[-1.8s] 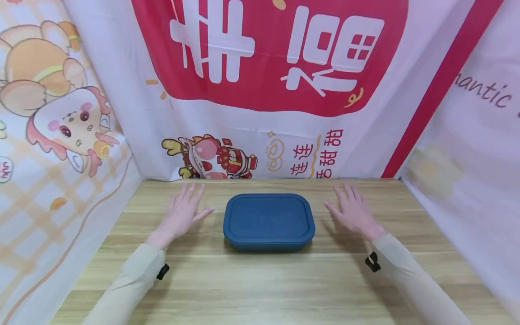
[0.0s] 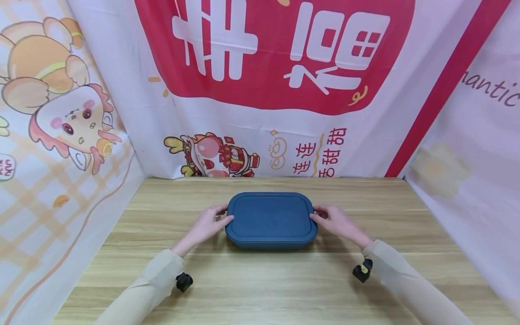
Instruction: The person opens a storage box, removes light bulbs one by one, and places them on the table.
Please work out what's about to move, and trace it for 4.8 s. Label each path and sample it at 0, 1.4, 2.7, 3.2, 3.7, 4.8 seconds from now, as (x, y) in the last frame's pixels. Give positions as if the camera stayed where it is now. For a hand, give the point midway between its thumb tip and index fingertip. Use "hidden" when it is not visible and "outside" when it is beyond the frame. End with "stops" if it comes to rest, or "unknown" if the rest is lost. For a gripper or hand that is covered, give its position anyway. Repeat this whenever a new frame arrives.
dark blue box lid: (271, 217) (271, 213) (241, 214) (223, 214) (202, 214) (164, 217)
left hand: (227, 210) (227, 205) (198, 207) (180, 210) (158, 210) (118, 210)
right hand: (307, 212) (307, 209) (278, 212) (262, 211) (242, 208) (205, 218)

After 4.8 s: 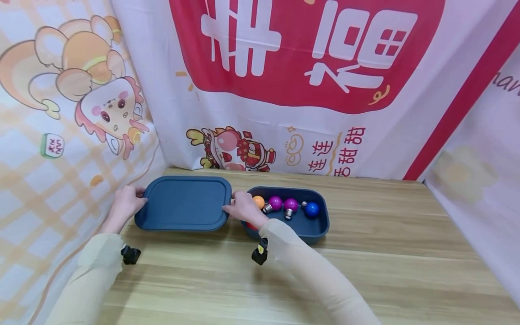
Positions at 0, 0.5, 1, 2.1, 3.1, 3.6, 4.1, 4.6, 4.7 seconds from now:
dark blue box lid: (184, 203) (179, 211) (177, 218) (180, 222) stops
left hand: (143, 194) (137, 203) (136, 211) (141, 219) (143, 218) (143, 218) (150, 209) (179, 193) (184, 193)
right hand: (222, 206) (214, 215) (212, 224) (214, 228) (213, 228) (213, 228) (211, 215) (221, 208) (226, 208)

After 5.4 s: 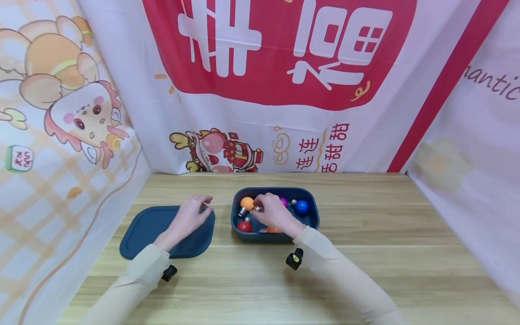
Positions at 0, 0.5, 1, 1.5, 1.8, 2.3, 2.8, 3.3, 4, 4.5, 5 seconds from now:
orange light bulb: (272, 229) (272, 229) (272, 229) (271, 228) (271, 228) (271, 228) (274, 225) (284, 218) (305, 202) (325, 198) (340, 202)
left hand: (209, 203) (224, 206) (233, 211) (235, 213) unknown
right hand: (248, 208) (265, 219) (269, 226) (270, 227) (269, 227) (268, 227) (272, 224) (282, 216) (304, 201) (323, 197) (338, 201)

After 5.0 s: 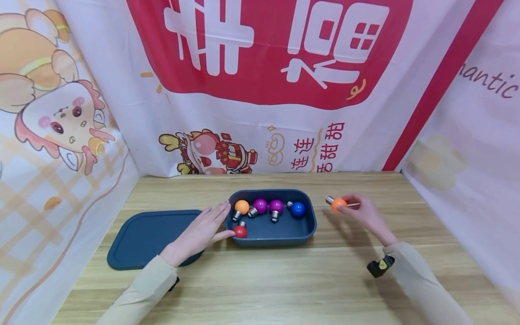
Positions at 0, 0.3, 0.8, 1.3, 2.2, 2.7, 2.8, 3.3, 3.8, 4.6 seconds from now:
right hand: (334, 203) (338, 206) (340, 209) (340, 210) (341, 209) (343, 209) (343, 208) stops

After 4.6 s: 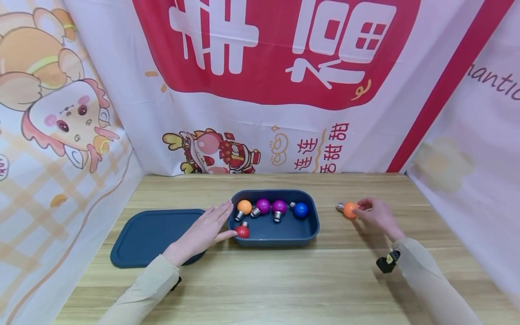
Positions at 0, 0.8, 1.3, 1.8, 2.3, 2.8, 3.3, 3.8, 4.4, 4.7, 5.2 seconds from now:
right hand: (350, 208) (348, 211) (348, 211) (349, 210) (351, 208) (352, 200) (334, 195) (315, 195) (296, 199) (292, 203) (291, 206)

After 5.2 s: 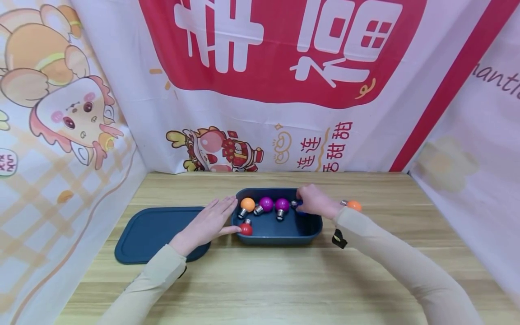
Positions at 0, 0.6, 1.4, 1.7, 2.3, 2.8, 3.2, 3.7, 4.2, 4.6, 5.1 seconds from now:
blue light bulb: (299, 208) (295, 207) (292, 207) (293, 207) (298, 202) (307, 195) (319, 192) (335, 191) (352, 190) (362, 193) (369, 199)
right hand: (294, 204) (292, 208) (288, 208) (289, 207) (292, 202) (303, 197) (313, 193) (330, 193) (348, 192) (356, 194) (365, 200)

